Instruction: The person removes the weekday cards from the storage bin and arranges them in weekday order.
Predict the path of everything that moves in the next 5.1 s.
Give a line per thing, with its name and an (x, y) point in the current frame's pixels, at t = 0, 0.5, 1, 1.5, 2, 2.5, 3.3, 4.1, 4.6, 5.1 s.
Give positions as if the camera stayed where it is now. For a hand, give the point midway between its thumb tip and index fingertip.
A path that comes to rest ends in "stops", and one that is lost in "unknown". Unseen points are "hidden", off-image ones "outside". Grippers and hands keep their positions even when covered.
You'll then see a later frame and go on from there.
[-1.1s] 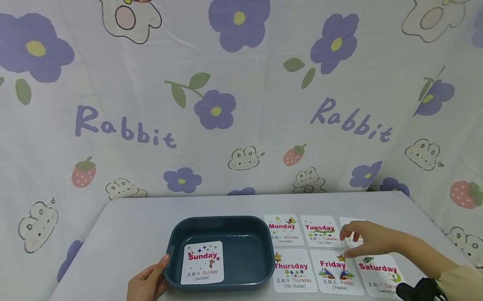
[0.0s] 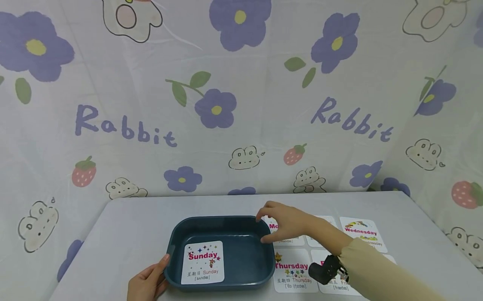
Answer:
right hand: (262, 224) (240, 225) (223, 227) (214, 235) (206, 249) (205, 251) (205, 251) (205, 251) (200, 253) (202, 244)

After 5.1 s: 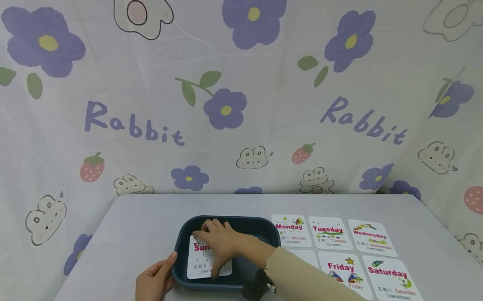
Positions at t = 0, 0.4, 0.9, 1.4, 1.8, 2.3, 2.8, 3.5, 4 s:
Sunday flashcard: (210, 256) (215, 249) (246, 249) (296, 253) (317, 259) (323, 287) outside outside outside
right hand: (209, 246) (215, 240) (241, 240) (284, 243) (302, 248) (304, 275) (294, 298) outside outside

